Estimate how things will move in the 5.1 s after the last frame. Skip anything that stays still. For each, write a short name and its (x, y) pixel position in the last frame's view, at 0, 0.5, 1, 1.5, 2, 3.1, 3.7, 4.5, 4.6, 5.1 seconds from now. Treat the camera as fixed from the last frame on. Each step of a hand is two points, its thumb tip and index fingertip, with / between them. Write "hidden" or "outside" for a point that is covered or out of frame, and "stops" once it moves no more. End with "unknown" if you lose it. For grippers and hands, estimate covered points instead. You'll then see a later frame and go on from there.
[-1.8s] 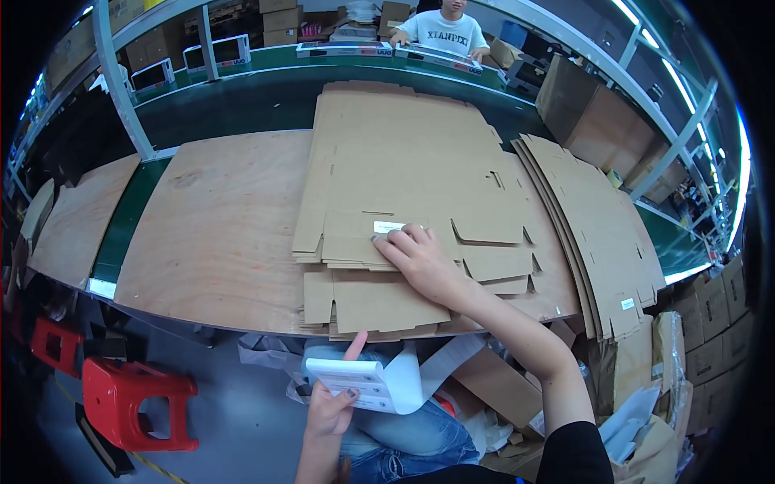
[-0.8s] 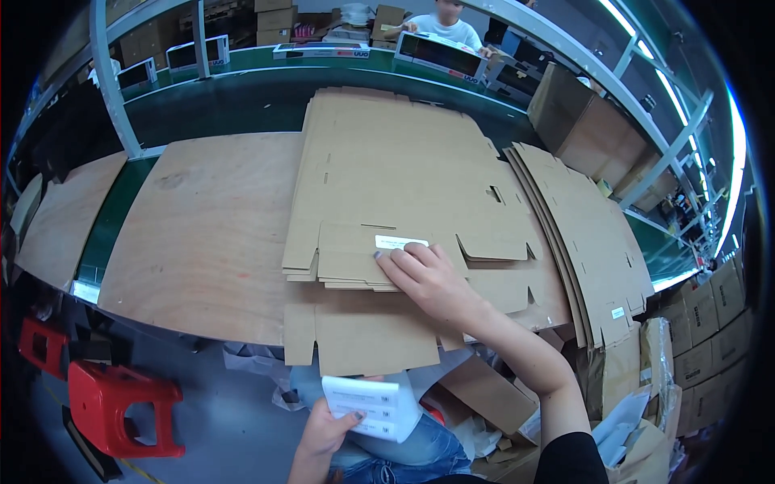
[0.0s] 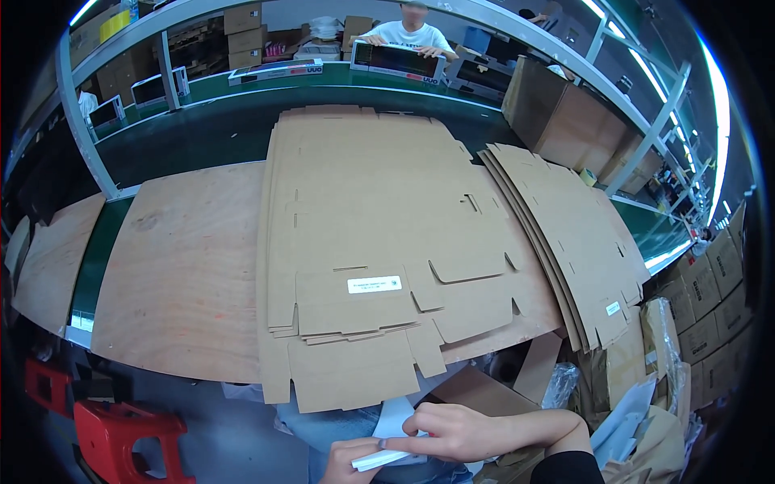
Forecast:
white label backing strip: (385, 455) (399, 445) (391, 464) (392, 460) (357, 449) (321, 448) (314, 444) (308, 428) (309, 429) (337, 463)
bundle of flat cardboard box blanks: (373, 212) (373, 212) (373, 212) (373, 212) (380, 203) (375, 206) (366, 231) (367, 245) (369, 244) (381, 246)
left hand: (380, 461)/(382, 453) (401, 458)/(397, 439) (380, 466)/(382, 459) (380, 465)/(381, 457) (350, 448)/(352, 417) (315, 450)/(328, 411) (310, 452)/(309, 416) (290, 431)/(285, 403) (285, 430)/(280, 403) (316, 466)/(324, 461)
right hand: (412, 446)/(384, 436) (428, 430)/(428, 423) (411, 339)/(411, 342) (407, 337)/(403, 338) (373, 334)/(365, 307) (383, 320)/(366, 321) (374, 361)/(340, 366) (358, 397)/(323, 395) (360, 398)/(326, 395) (401, 371)/(377, 345)

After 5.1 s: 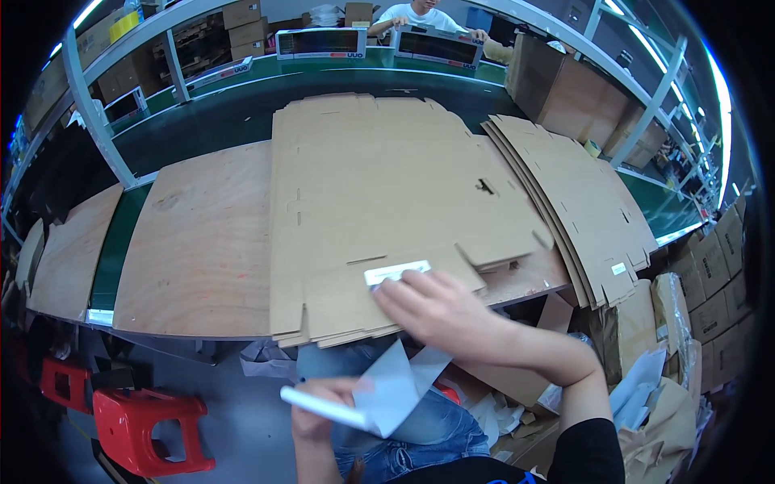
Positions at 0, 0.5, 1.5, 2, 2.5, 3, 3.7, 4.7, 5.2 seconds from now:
white label backing strip: (351, 409) (345, 464) (325, 361) (525, 349) (512, 374) (461, 367) (420, 383) (389, 407) (420, 413)
bundle of flat cardboard box blanks: (385, 206) (408, 221) (456, 233) (596, 224) (569, 196) stops
left hand: (330, 413)/(338, 407) outside/(334, 475) (319, 361)/(325, 334) (522, 346)/(521, 324) (506, 376)/(508, 369) (449, 362)/(449, 353) (425, 393)/(421, 381) (388, 412)/(386, 402) (410, 421)/(411, 411)
right hand: (408, 312)/(384, 286) (483, 346)/(479, 330) (483, 360)/(488, 339) (596, 353)/(607, 337) (625, 267)/(624, 261) (611, 286)/(610, 263) (451, 372)/(440, 367) (416, 265)/(416, 268) (412, 271)/(409, 267)

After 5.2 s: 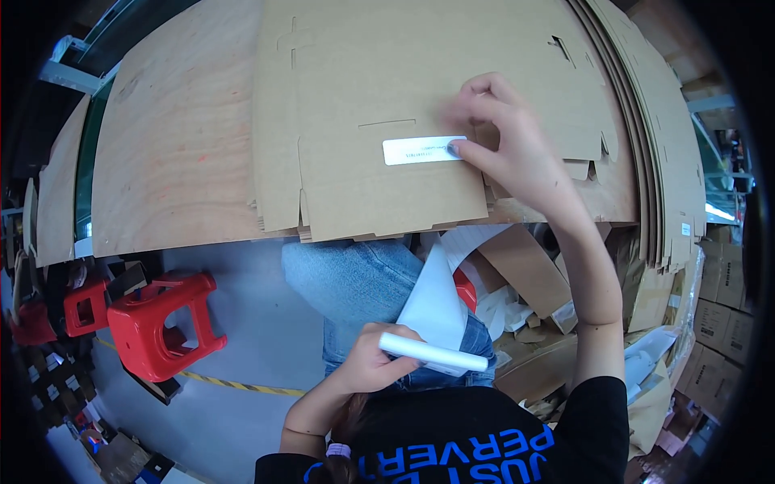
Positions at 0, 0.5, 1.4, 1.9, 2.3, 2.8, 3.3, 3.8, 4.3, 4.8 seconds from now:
white label backing strip: (432, 351) (426, 343) (391, 313) (410, 299) (389, 330) (398, 333) (374, 323) (345, 316) (322, 298) (320, 296)
bundle of flat cardboard box blanks: (418, 73) (420, 69) (422, 32) (422, 32) (422, 32) (422, 32) (422, 32) (422, 32) (425, 11) (412, 51)
white printed sticker: (424, 150) (415, 155) (407, 80) (407, 80) (407, 80) (407, 80) (407, 80) (407, 80) (394, 69) (383, 132)
white printed sticker: hidden hidden hidden (384, 280) (403, 188) (402, 186) (397, 186) (386, 186) (386, 186) hidden
left hand: (418, 359)/(423, 348) (415, 361)/(421, 345) (378, 303)/(380, 278) (402, 315)/(403, 288) (369, 337)/(375, 320) (377, 347)/(383, 320) (357, 333)/(362, 309) (331, 319)/(331, 279) (307, 312)/(303, 253) (292, 302)/(287, 244)
right hand: (461, 148)/(458, 141) (460, 194)/(438, 151) (422, 316)/(397, 289) (450, 256)/(446, 251) (451, 171)/(450, 175) (450, 173)/(448, 174) (446, 206)/(435, 187) (381, 176)/(371, 136) (391, 108)/(393, 95) (410, 175)/(381, 149)

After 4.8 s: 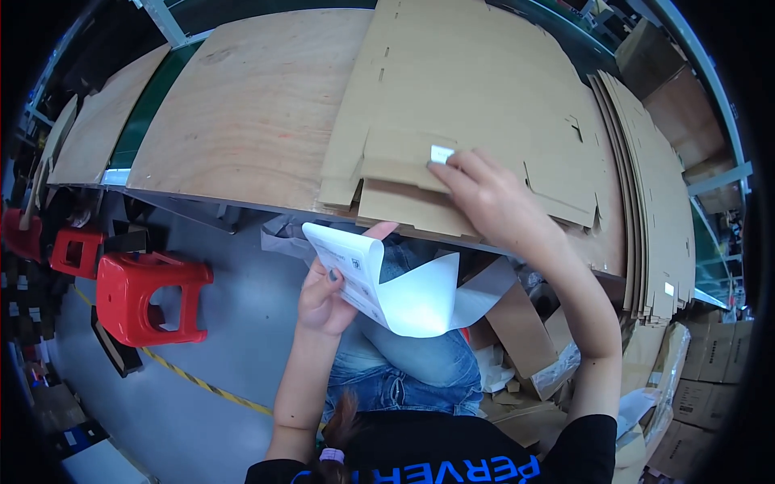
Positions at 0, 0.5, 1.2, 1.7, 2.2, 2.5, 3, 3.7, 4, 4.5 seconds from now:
white label backing strip: (357, 273) (397, 274) (365, 311) (414, 303) (418, 334) (395, 338) (381, 330) (367, 312) (369, 315) (381, 296)
bundle of flat cardboard box blanks: (466, 109) (473, 98) (476, 92) (490, 102) (490, 102) (490, 102) (490, 102) (470, 110) (456, 136) (482, 80)
white printed sticker: (444, 155) (481, 150) (469, 133) (484, 130) (484, 130) (484, 130) (484, 130) (469, 153) (463, 196) (467, 100)
white printed sticker: hidden hidden hidden (412, 275) (472, 206) (461, 215) (457, 211) (454, 202) hidden hidden
left hand: (333, 270)/(341, 223) (373, 264)/(375, 231) (331, 294)/(335, 269) (393, 289)/(396, 283) (404, 348)/(405, 323) (386, 350)/(386, 326) (375, 337)/(377, 312) (359, 320)/(357, 304) (360, 322)/(366, 304) (374, 297)/(391, 248)
right hand: (456, 190)/(440, 166) (503, 187)/(483, 157) (467, 174)/(452, 145) (446, 286)/(441, 258) (507, 211)/(506, 210) (495, 215)/(492, 218) (486, 200)/(491, 171) (468, 186)/(458, 165) (460, 244)/(449, 220) (473, 139)/(459, 112)

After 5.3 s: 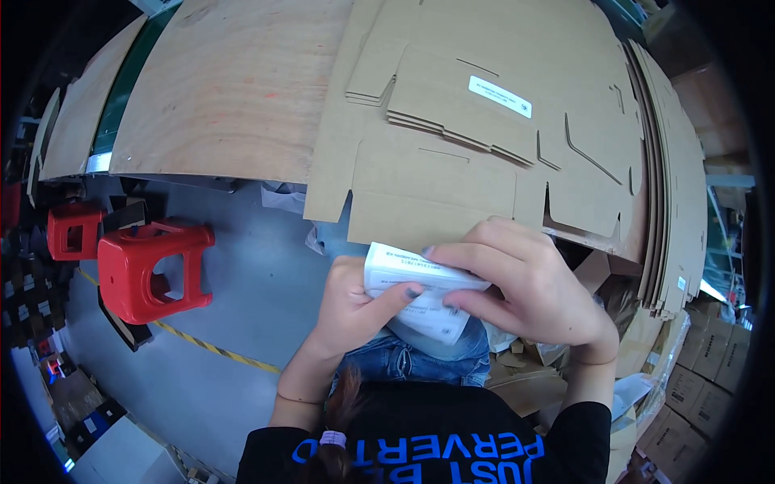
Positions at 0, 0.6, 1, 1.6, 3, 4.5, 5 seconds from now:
white label backing strip: (421, 290) (443, 299) (447, 301) (437, 305) (417, 317) (379, 336) (383, 267)
bundle of flat cardboard box blanks: (503, 54) (503, 54) (503, 54) (503, 54) (503, 54) (504, 72) (495, 27)
white printed sticker: (500, 97) (500, 97) (500, 97) (500, 97) (500, 97) (497, 186) (487, 72)
white printed sticker: (412, 265) (452, 271) (457, 270) (490, 238) (461, 190) hidden hidden
left hand: (414, 296)/(419, 268) (439, 297)/(439, 274) (447, 305)/(443, 281) (427, 319)/(426, 298) (408, 326)/(407, 309) (360, 348)/(392, 307) (378, 279)/(391, 223)
right hand: (455, 308)/(440, 257) (468, 305)/(462, 266) (473, 292)/(472, 264) (519, 246)/(520, 249) (488, 189)/(494, 184) (494, 230)/(480, 199) (489, 115)/(473, 83)

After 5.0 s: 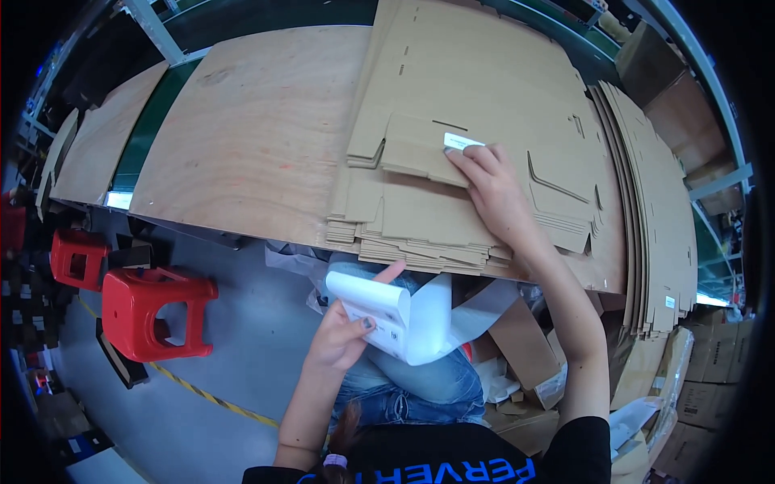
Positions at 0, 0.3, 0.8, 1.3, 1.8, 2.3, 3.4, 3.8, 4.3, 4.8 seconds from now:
white label backing strip: (378, 315) (380, 332) (419, 323) (435, 344) (454, 334) (469, 336) (438, 386) (386, 392) (390, 360) (356, 345)
bundle of flat cardboard box blanks: (472, 97) (475, 121) (487, 108) (487, 108) (487, 108) (487, 108) (487, 108) (487, 108) (487, 108) (492, 103)
white printed sticker: (463, 143) (459, 183) (482, 159) stops
white printed sticker: hidden hidden hidden hidden hidden (474, 324) (474, 246) (459, 251) stops
left hand: (374, 324)/(384, 278) (367, 341)/(373, 302) (404, 330)/(410, 314) (428, 350)/(429, 347) (447, 352)/(456, 330) (449, 355)/(465, 332) (417, 392)/(430, 379) (372, 394)/(390, 376) (364, 371)/(381, 348) (342, 346)/(352, 307)
right hand: (465, 181)/(450, 155) (459, 226)/(444, 199) (444, 317)/(437, 289) (470, 342)/(465, 326) (494, 325)/(495, 313) (513, 330)/(520, 317) (508, 241)/(505, 240) (490, 250)/(486, 249) (472, 251)/(476, 230) (474, 190)/(461, 170)

